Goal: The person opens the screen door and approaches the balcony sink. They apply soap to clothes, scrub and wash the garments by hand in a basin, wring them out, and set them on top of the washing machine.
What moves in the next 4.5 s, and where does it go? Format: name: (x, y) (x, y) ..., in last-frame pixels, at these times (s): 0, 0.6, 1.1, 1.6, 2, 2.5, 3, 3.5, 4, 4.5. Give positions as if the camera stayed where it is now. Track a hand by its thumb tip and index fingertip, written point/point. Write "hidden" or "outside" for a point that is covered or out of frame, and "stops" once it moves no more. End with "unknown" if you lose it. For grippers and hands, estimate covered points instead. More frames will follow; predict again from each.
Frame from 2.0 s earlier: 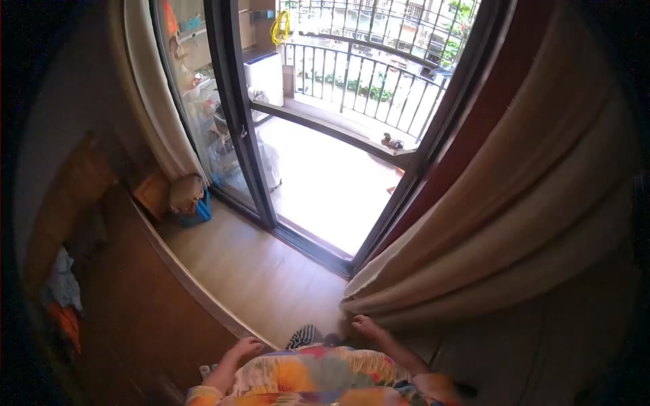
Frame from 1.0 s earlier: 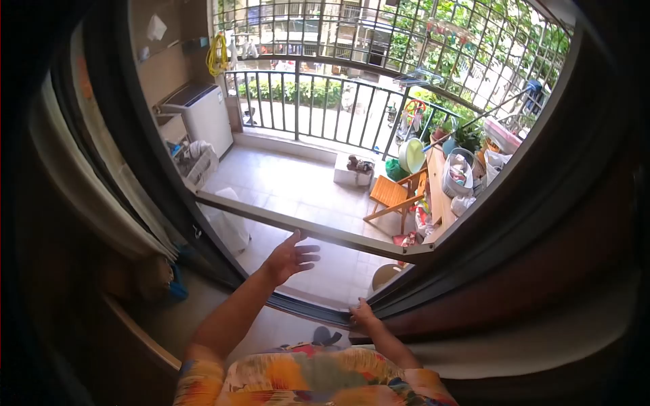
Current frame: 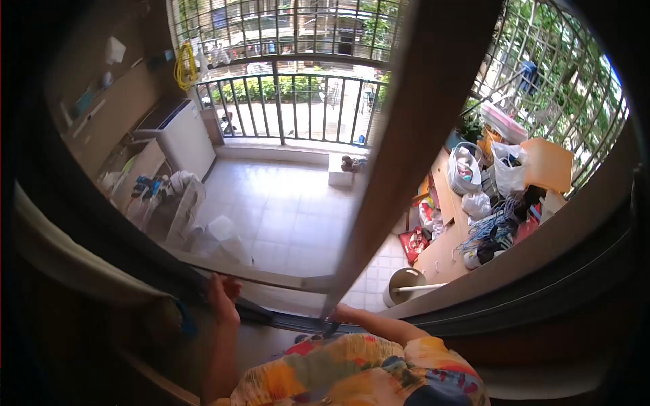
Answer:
sliding screen door: (244, 270) (152, 263) (238, 115) (238, 115) (238, 115) (219, 146) (207, 195) (203, 234) stops
left hand: (216, 273)/(228, 277) (252, 310)/(251, 307) (301, 254)/(299, 257) (313, 276)/(313, 280) (318, 278)/(318, 282) (218, 262)/(211, 263) (216, 277)/(213, 281) (248, 250)/(246, 257) (239, 188)/(237, 193) (202, 149)/(201, 152)
right hand: (327, 321)/(328, 317) (278, 304)/(275, 297) (313, 237)/(316, 236) (309, 237)/(312, 236) (303, 225)/(303, 226) (304, 204)/(307, 206) (293, 201)/(296, 203) (289, 175)/(290, 177) (270, 159)/(269, 162) (236, 149)/(235, 152)

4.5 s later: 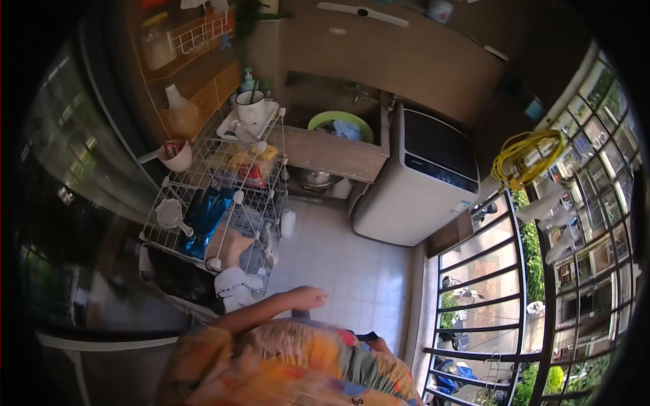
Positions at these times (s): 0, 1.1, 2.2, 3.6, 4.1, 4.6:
light blue garment: (346, 130) (346, 130) (346, 130) (357, 86) (342, 104) (337, 108)
left hand: (324, 305)/(327, 298) (346, 159)/(347, 157) (345, 125)/(345, 128) (347, 86)/(345, 88) (336, 97)/(338, 98) (330, 108)/(332, 109)
right hand: (362, 340)/(361, 335) (356, 188)/(352, 188) (352, 144)/(352, 142) (366, 65)/(364, 65) (346, 105)/(343, 100) (307, 94)/(298, 87)

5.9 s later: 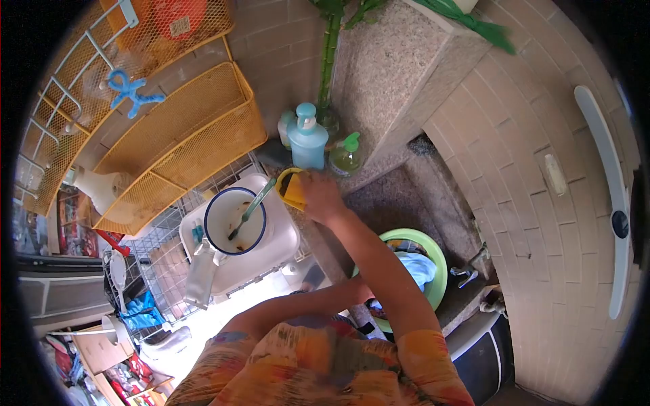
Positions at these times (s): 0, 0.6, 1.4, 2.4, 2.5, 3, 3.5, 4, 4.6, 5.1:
light blue garment: (414, 270) (401, 291) (427, 289) (425, 283) (428, 285) (425, 284) (428, 288) (414, 295) (413, 282) (429, 291)
yellow soap bar: (297, 190) (428, 253) (400, 292) (407, 286) (401, 289) (416, 293) (398, 307) (428, 283) (415, 297) (407, 298)
left hand: (393, 279)/(398, 275) (398, 267)/(405, 269) (418, 282)/(425, 285) (408, 274)/(410, 280) (417, 278)/(420, 287) (418, 274)/(418, 284) (427, 273)/(431, 280) (414, 288)/(415, 290) (393, 279)/(394, 277) (433, 279)/(441, 281)
right hand: (309, 198)/(304, 175) (454, 250)/(428, 229) (395, 306)/(419, 284) (404, 295)/(422, 286) (400, 298)/(421, 287) (406, 303)/(430, 290) (402, 321)/(408, 300) (432, 289)/(436, 283) (408, 312)/(420, 290) (399, 313)/(421, 295)

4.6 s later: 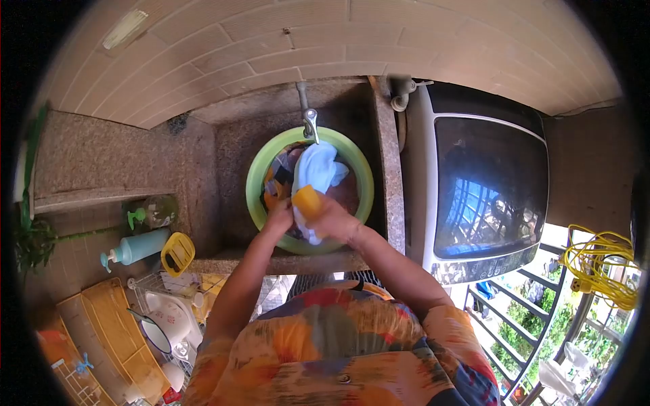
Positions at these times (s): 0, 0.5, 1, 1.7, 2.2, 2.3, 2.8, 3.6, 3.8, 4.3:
light blue garment: (317, 178) (308, 184) (310, 176) (307, 197) (319, 182) (313, 193) (314, 201) (298, 187) (301, 187) (296, 219)
yellow soap bar: (307, 202) (273, 232) (266, 198) (299, 180) (294, 193) (273, 214) (283, 199) (288, 238) (312, 228) (326, 215)
left hand: (296, 202)/(299, 197) (293, 173)/(304, 161) (288, 170)/(304, 155) (280, 182)/(302, 164) (282, 187)/(301, 170) (290, 187)/(308, 169) (301, 176)/(320, 169) (284, 170)/(306, 166) (281, 175)/(307, 168) (297, 182)/(324, 180)
right hand: (307, 227)/(297, 196) (278, 254)/(266, 222) (266, 214)/(265, 186) (291, 188)/(305, 169) (290, 215)/(284, 184) (275, 237)/(260, 206) (281, 212)/(284, 184) (291, 245)/(280, 232) (278, 256)/(265, 242) (301, 176)/(311, 156)

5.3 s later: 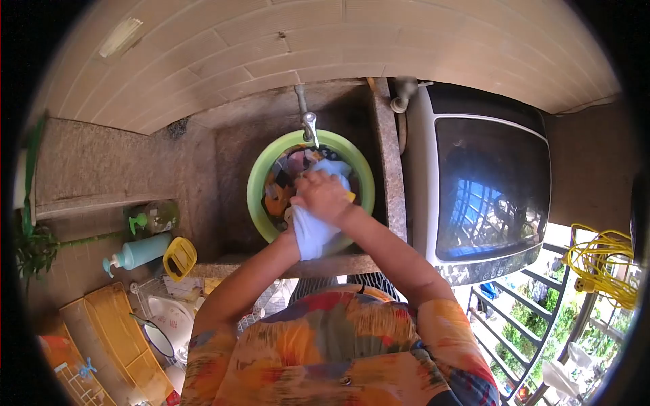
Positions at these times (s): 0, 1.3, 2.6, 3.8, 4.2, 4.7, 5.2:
light blue garment: (317, 218) (315, 196) (295, 223) (307, 206) (294, 223) (280, 209) (320, 217)
yellow soap bar: (347, 197) (316, 213) hidden hidden hidden (332, 232) (311, 219)
left hand: (294, 203)/(299, 182) (296, 183)/(309, 161) (285, 184)/(300, 165) (284, 185)/(317, 183) (310, 203)/(320, 187) (252, 180)/(276, 173) (279, 190)/(297, 188)
right hand: (297, 200)/(302, 187) (268, 239)/(265, 227) (285, 189)/(292, 174) (278, 252)/(266, 243) (273, 202)/(278, 181) (300, 211)/(298, 203) (263, 236)/(263, 226)

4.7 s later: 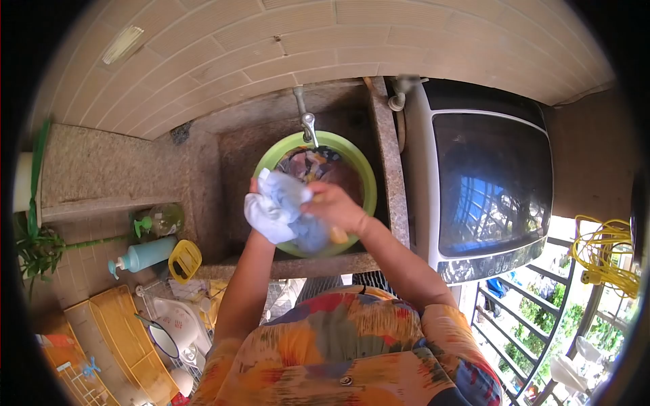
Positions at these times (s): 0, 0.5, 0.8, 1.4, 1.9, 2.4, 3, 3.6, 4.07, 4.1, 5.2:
light blue garment: (282, 208) (322, 215) (294, 213) (276, 208) (305, 188) (281, 228) (281, 232) (302, 209) (302, 207) (303, 206) (303, 202)
yellow soap bar: (333, 229) (312, 217) (322, 221) (306, 205) (340, 185) (303, 223) (323, 212) (340, 203) hidden hidden (309, 228)
left hand: (254, 181)/(278, 174) (281, 190)/(299, 188) (284, 183)/(297, 183) (291, 197)/(307, 196) (268, 204)/(270, 204) (298, 203)/(307, 193) (292, 203)/(304, 191) (290, 191)/(308, 186) (299, 191)/(312, 182) (300, 191)/(313, 182) (289, 192)/(303, 186)
right hand: (301, 210)/(300, 202) (265, 234)/(265, 225) (292, 186)/(293, 184) (284, 209)/(281, 192) (315, 180)/(309, 155) (290, 243)/(274, 231) (279, 201)/(281, 183) (316, 177)/(308, 163) (273, 255)/(265, 251) stops

